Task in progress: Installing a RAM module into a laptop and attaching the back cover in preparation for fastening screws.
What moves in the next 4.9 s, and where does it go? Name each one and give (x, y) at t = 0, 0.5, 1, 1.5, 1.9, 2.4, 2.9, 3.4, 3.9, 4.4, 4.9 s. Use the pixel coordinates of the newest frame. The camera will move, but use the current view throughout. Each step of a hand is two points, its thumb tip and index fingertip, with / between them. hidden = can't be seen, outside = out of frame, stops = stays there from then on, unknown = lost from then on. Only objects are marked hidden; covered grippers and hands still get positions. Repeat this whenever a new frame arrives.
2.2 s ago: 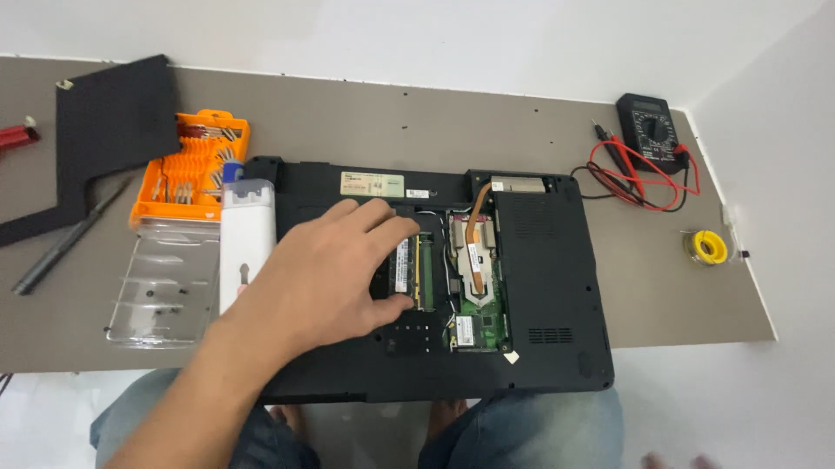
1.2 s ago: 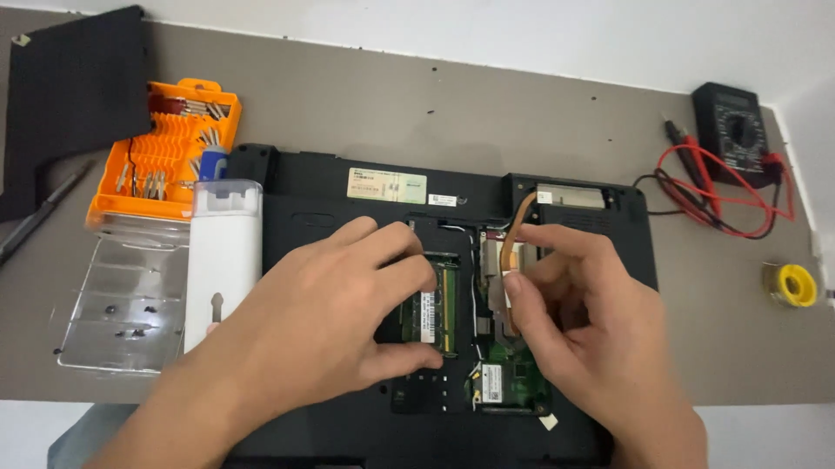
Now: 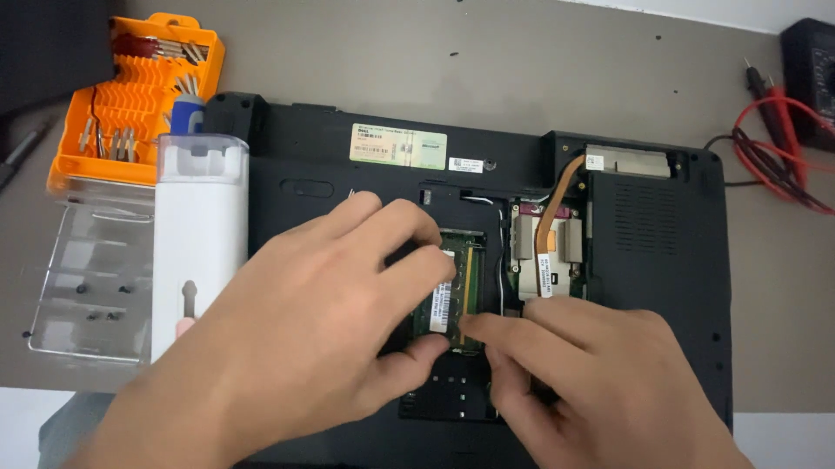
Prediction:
metal tweezers: hidden hidden (300, 277) (351, 238) (466, 242) (462, 223) (447, 224) (416, 211) (427, 219) stops
white cleaning brush with pink slider: (200, 258) (200, 258) (200, 258) (228, 205) (212, 198) stops
left hand: (433, 336)/(428, 287) (433, 339)/(425, 292) (263, 188)/(249, 186) (316, 259)/(306, 279) (430, 258)/(416, 268) (420, 227)/(400, 257) (416, 222)/(404, 234) (394, 233)/(396, 246) (407, 231)/(403, 238) (410, 228)/(405, 247) (413, 226)/(408, 237)
right hand: (501, 354)/(463, 330) (492, 343)/(470, 306) (476, 364)/(449, 300) (486, 369)/(457, 312) (490, 369)/(461, 316) (486, 361)/(451, 295) (481, 355)/(451, 291) (482, 355)/(447, 288) (481, 358)/(447, 299) (480, 365)/(445, 307) (476, 367)/(445, 311)

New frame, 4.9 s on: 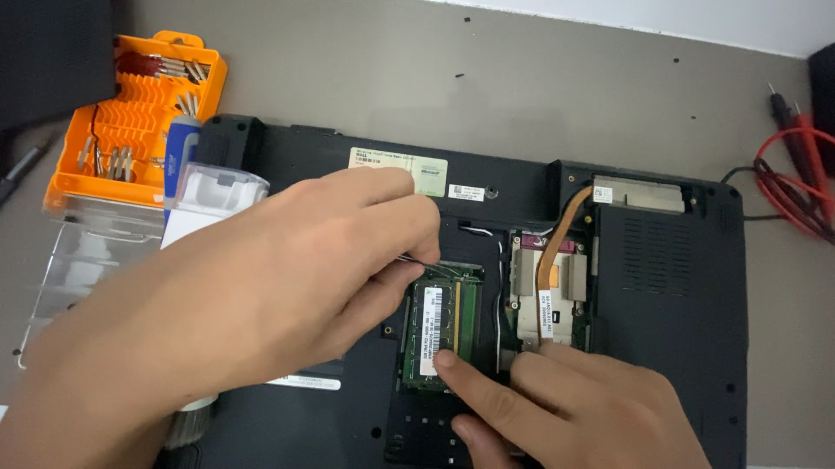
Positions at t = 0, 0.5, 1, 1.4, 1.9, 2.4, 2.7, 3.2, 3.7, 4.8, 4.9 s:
green RAM module: (433, 331) (432, 332) (433, 332) (433, 332) (430, 333) (432, 333) (431, 325) (418, 320) (415, 325) (413, 329) (408, 330)
metal tweezers: (423, 263) (426, 266) (415, 262) (413, 260) (425, 268) (440, 273) (436, 279) (411, 272) (417, 275) (418, 273) hidden
left hand: (406, 268)/(400, 279) (407, 266)/(401, 277) (395, 269)/(401, 277) (398, 272)/(394, 280) (404, 271)/(395, 279) (412, 262)/(398, 278) (401, 267)/(391, 276) (385, 273)/(372, 276) (390, 274)/(368, 277) (401, 278)/(374, 272) (399, 267)/(362, 271)
right hand: (471, 415)/(438, 354) (471, 413)/(436, 356) (467, 417)/(437, 357) (467, 415)/(439, 356) (465, 423)/(436, 361) (458, 425)/(441, 363) (452, 401)/(408, 346) (441, 387)/(403, 326) (428, 382)/(414, 322) (417, 368)/(432, 325) (412, 363)/(446, 338)

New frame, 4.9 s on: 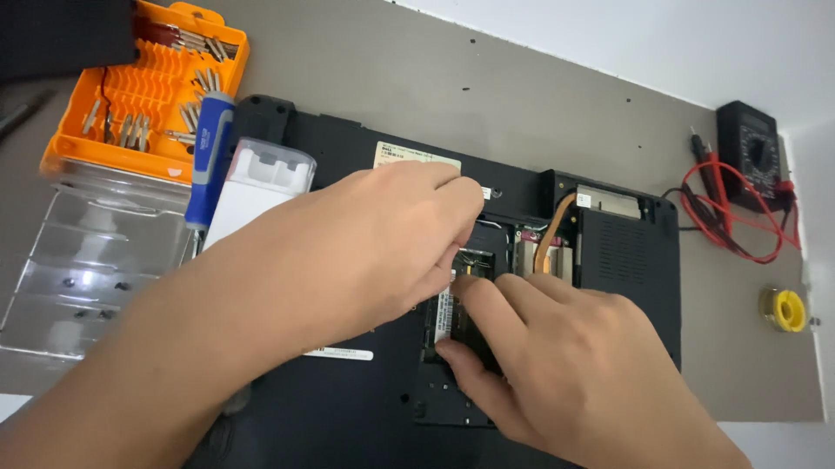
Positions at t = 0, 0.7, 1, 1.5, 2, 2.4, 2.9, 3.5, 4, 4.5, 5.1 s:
green RAM module: (449, 310) (437, 313) (428, 312) (430, 315) (434, 316) (457, 317) (486, 320) (497, 325) (496, 331) (476, 325) (478, 318)
left hand: (444, 255)/(415, 256) (414, 244)/(414, 260) (416, 250)/(432, 243) (413, 250)/(433, 242) (418, 260)/(419, 249) (414, 287)/(386, 305) (388, 345)/(389, 365) (387, 355)/(400, 371) (410, 354)/(434, 392) (410, 376)/(422, 413) (464, 345)/(454, 347)
right hand: (452, 338)/(484, 316) (447, 362)/(456, 298) (442, 361)/(438, 280) (441, 361)/(428, 270) (448, 367)/(465, 298) (466, 373)/(475, 317) (494, 369)/(500, 327) (502, 374)/(513, 334) (550, 328)/(549, 301) (520, 280)/(528, 263) (512, 280)/(547, 278)

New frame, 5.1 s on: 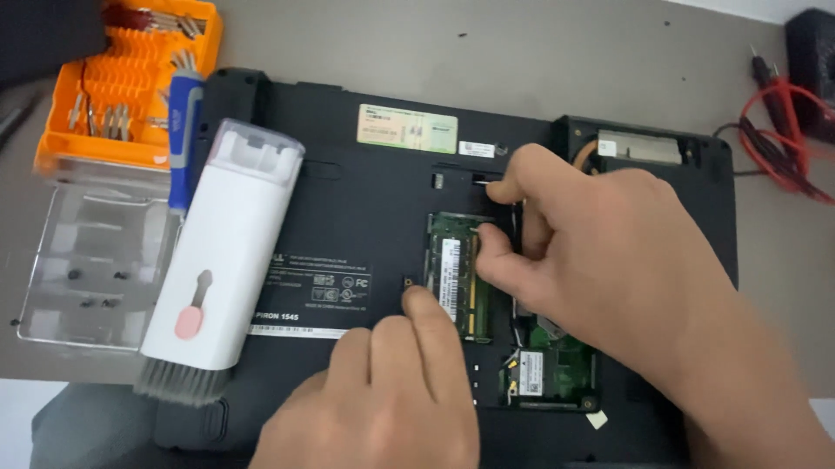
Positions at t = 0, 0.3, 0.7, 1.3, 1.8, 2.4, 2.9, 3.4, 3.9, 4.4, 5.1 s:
green RAM module: (453, 279) (451, 269) (451, 270) (459, 273) (458, 276) (464, 264) (467, 274) (473, 271) (478, 272) (469, 272) (467, 278)
metal tweezers: hidden hidden (422, 280) (436, 277) (427, 263) (435, 264) (441, 266) (442, 300) (449, 286) hidden hidden
left hand: (425, 308)/(416, 311) (407, 292)/(410, 313) (432, 302)/(416, 317) (420, 299)/(420, 312) (412, 283)/(407, 299) (437, 266)/(416, 292) (421, 275)/(419, 317) (447, 319)/(426, 352) (426, 294)/(427, 364) (434, 291)/(429, 352) (397, 297)/(409, 371)
right hand: (493, 234)/(531, 228) (491, 234)/(524, 220) (489, 233)/(519, 217) (501, 229)/(525, 215) (494, 234)/(523, 216) (494, 233)/(526, 214) (508, 222)/(529, 214) (520, 227)/(504, 221) (550, 240)/(493, 210) (563, 171)/(541, 168) (508, 247)/(448, 238)

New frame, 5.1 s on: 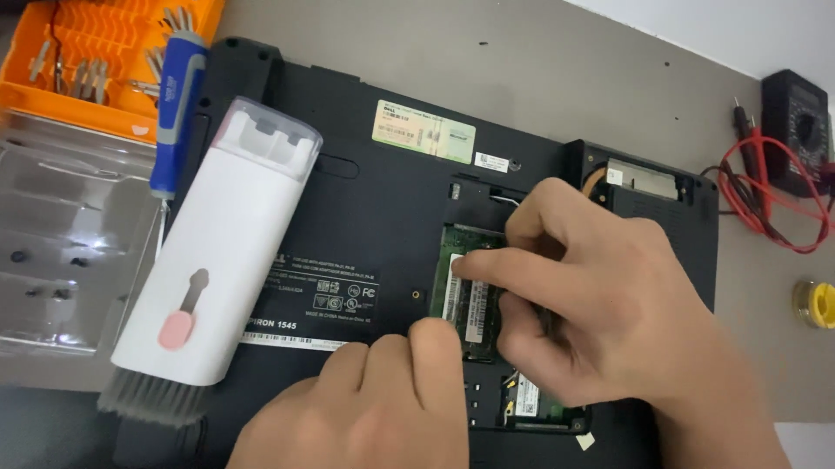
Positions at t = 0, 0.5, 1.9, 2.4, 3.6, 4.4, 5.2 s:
green RAM module: (479, 310) (475, 312) (474, 291) (475, 286) (475, 286) (473, 277) (474, 305)
left hand: (407, 326)/(414, 408) (422, 319)/(422, 399) (418, 369)/(431, 431) (439, 355)/(407, 417) (429, 274)/(407, 334) (420, 273)/(418, 347) (391, 292)/(379, 385)
right hand: (527, 283)/(467, 269) (515, 264)/(467, 263) (516, 288)/(474, 317) (579, 198)/(523, 206) (547, 210)/(518, 217) (517, 240)/(467, 242) (531, 231)/(455, 251)

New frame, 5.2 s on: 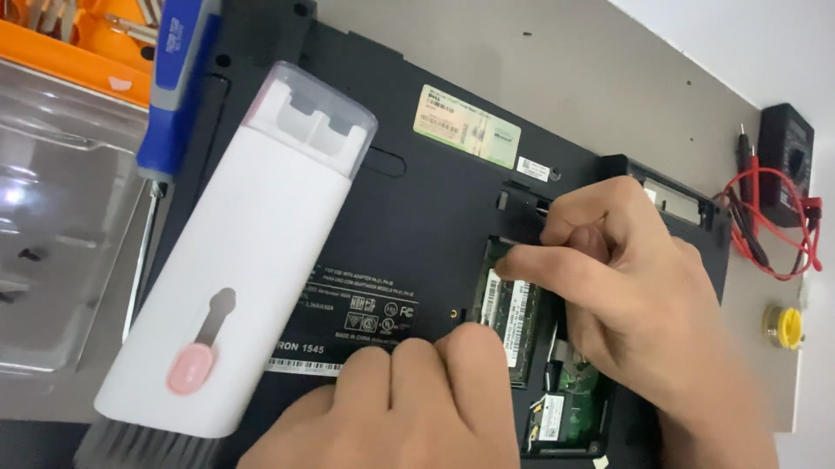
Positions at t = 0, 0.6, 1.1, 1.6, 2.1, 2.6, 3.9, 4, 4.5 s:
green RAM module: (518, 323) (514, 329) (511, 317) (505, 333) (523, 307) (531, 315) (549, 333) stops
metal tweezers: hidden hidden (455, 367) (449, 365) (453, 360) (514, 404) (501, 338) (508, 313) (524, 288)
left hand: (463, 318)/(446, 427) (419, 354)/(420, 442) (393, 387)/(410, 443) (415, 375)/(401, 438) (426, 362)/(392, 436) (476, 412)/outside (476, 357)/(424, 417) (477, 324)/(431, 404) (483, 296)/(457, 372)
right hand: (592, 250)/(510, 266) (550, 265)/(502, 268) (516, 328)/(487, 350) (503, 365)/(496, 331) (591, 315)/(512, 333) (614, 265)/(567, 239) (654, 278)/(587, 280) (659, 287)/(595, 283) (657, 285)/(588, 282)

